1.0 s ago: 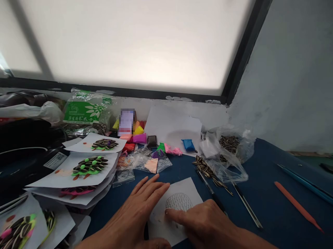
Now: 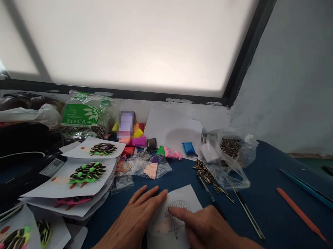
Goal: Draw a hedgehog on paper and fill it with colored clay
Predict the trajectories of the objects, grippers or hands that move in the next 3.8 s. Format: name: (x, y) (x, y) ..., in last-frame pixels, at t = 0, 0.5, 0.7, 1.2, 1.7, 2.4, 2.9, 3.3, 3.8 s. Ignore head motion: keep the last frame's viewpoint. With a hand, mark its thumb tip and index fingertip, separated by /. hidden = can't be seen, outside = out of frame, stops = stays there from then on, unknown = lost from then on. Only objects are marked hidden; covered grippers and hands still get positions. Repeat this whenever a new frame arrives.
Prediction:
white paper with hedgehog drawing: (174, 216) (174, 215) (174, 213) (174, 214) (174, 215) (173, 209) stops
peach clay piece: (163, 226) (163, 226) (164, 224) (165, 224) (167, 217) stops
left hand: (162, 248)/(171, 191) outside/(169, 189) outside/(168, 190) outside/(167, 190) (162, 243)/(167, 191) (170, 203)/(170, 211) (174, 196)/(165, 220) (165, 196)/(160, 212) (157, 196)/(158, 209)
right hand: (187, 230)/(167, 213) (170, 245)/(165, 223) (180, 233)/(165, 221) (183, 225)/(172, 222) (182, 208)/(174, 213) (164, 207)/(166, 211) (169, 205)/(171, 213) (171, 204)/(173, 212) (173, 207)/(170, 214)

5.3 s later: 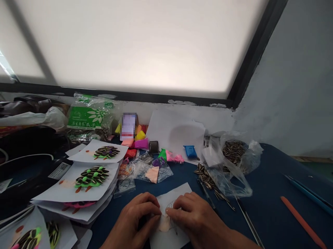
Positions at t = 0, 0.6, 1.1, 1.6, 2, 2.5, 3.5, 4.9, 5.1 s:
left hand: (158, 213)/(163, 223) (157, 218)/(163, 226) (156, 215)/(162, 225) (156, 215)/(162, 224) (156, 207)/(160, 216) (154, 208)/(155, 217) (154, 213)/(160, 222) stops
right hand: (178, 221)/(164, 216) (176, 226)/(163, 219) (178, 228)/(159, 214) (176, 227)/(165, 223) (169, 233)/(165, 222) (168, 230)/(162, 221) (172, 224)/(167, 216) (176, 224)/(168, 219) (184, 220)/(168, 216)

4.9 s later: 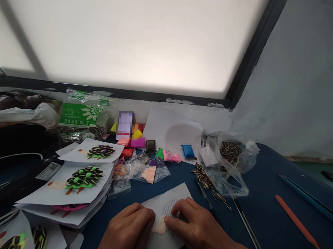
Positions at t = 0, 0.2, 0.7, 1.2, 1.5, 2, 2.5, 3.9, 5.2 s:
left hand: (150, 216)/(157, 223) (151, 216)/(158, 222) (152, 218)/(157, 223) (152, 218)/(158, 222) (152, 217)/(158, 223) (150, 213)/(153, 222) (150, 208)/(149, 219) stops
right hand: (172, 225)/(165, 221) (181, 221)/(165, 217) (175, 221)/(166, 219) (177, 222)/(164, 218) (172, 223)/(164, 218) (166, 238)/(159, 217) (166, 228)/(160, 223) (165, 240)/(158, 237) (175, 240)/(166, 244)

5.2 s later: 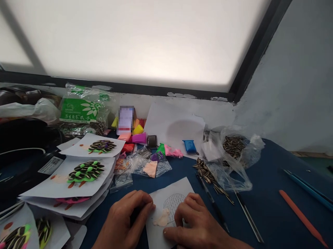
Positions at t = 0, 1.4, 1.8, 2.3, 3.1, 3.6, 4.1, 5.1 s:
white paper with hedgehog drawing: (172, 210) (171, 209) (173, 212) (173, 216) stops
left hand: (151, 203)/(150, 213) (151, 203)/(153, 211) (152, 202)/(158, 208) (153, 201)/(155, 209) (155, 210)/(157, 216) (154, 210)/(159, 214) (155, 213)/(158, 216) (177, 233)/outside
right hand: (177, 232)/(169, 236) (179, 210)/(172, 192) (190, 194)/(176, 181) (184, 211)/(182, 217) (175, 229)/(171, 221) (174, 231)/(171, 223) (179, 226)/(173, 224) (170, 246)/outside

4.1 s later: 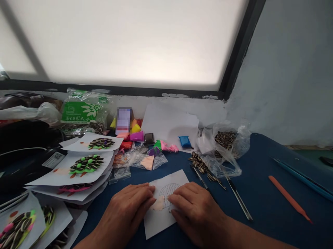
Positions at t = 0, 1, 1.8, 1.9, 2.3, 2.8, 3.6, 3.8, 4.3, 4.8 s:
left hand: (151, 196)/(154, 201) (170, 207)/(160, 234) (150, 195)/(151, 204) (150, 196)/(151, 207) (149, 199)/(152, 208) (149, 198)/(153, 208) (149, 200)/(160, 202) (148, 201)/(160, 202) (147, 201)/(157, 207) (148, 201)/(155, 212)
right hand: (174, 208)/(168, 207) (164, 219)/(165, 226) (171, 202)/(160, 203) (173, 205)/(161, 205) (171, 209)/(162, 207) (172, 208)/(162, 205) (173, 208)/(163, 206) (175, 208)/(163, 205) (176, 206)/(164, 207) (180, 214)/(165, 220)

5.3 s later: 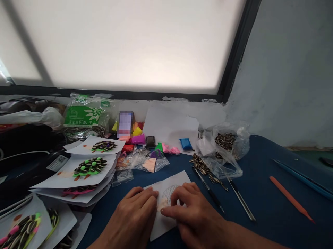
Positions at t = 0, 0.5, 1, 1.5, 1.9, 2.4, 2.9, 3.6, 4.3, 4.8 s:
left hand: (152, 204)/(159, 212) (151, 192)/(149, 206) (151, 192)/(148, 207) (150, 192)/(147, 209) (151, 192)/(149, 209) (152, 194)/(151, 209) (151, 195)/(151, 210) (152, 193)/(152, 205) (152, 193)/(149, 208) (152, 193)/(149, 209)
right hand: (181, 219)/(160, 216) (168, 234)/(159, 218) (160, 245)/(156, 213) outside/(155, 206) (162, 243)/(160, 212) (165, 235)/(161, 204) (167, 230)/(161, 198) (173, 212)/(167, 206) (173, 215)/(167, 208) (175, 212)/(167, 207)

